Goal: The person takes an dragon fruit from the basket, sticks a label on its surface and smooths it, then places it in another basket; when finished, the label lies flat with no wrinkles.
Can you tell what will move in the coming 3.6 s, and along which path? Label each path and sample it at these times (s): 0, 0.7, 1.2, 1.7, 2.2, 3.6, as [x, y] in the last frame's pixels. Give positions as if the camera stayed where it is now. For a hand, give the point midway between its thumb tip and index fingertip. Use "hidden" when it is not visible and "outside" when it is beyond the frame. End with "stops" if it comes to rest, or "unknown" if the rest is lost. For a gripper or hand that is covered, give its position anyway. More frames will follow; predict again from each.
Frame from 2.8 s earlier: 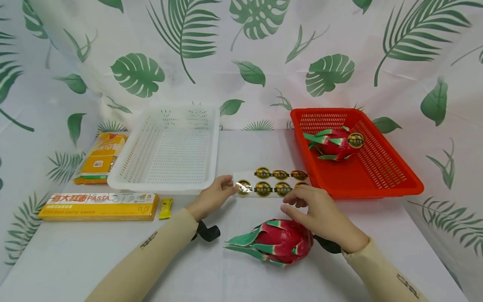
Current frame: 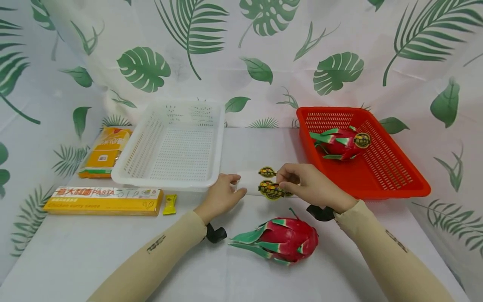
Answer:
round gold and black label: [274, 191] [287, 206] [303, 218] [304, 230] stops
left hand: [252, 183] [285, 207] [300, 219] [300, 227] [299, 227] [300, 233]
right hand: [287, 186] [299, 198] [321, 218] [320, 230] stops

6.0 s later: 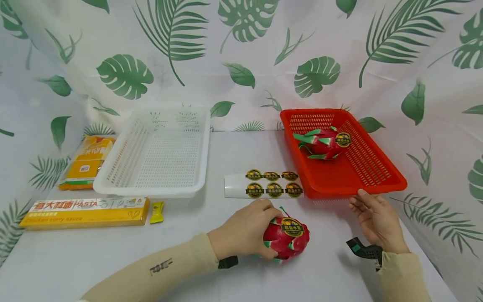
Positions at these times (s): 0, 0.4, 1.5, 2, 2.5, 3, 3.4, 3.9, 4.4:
red dragon fruit: [281, 237] [293, 216] [343, 166] [352, 167] [361, 171] [359, 173] [357, 173] [356, 173] hidden
round gold and black label: [291, 227] [303, 203] [355, 154] [365, 159] [372, 164] [367, 166] [363, 165] [362, 163] hidden
left hand: [288, 235] [300, 212] [351, 163] [363, 165] [371, 170] [364, 175] [359, 176] [360, 175] unknown

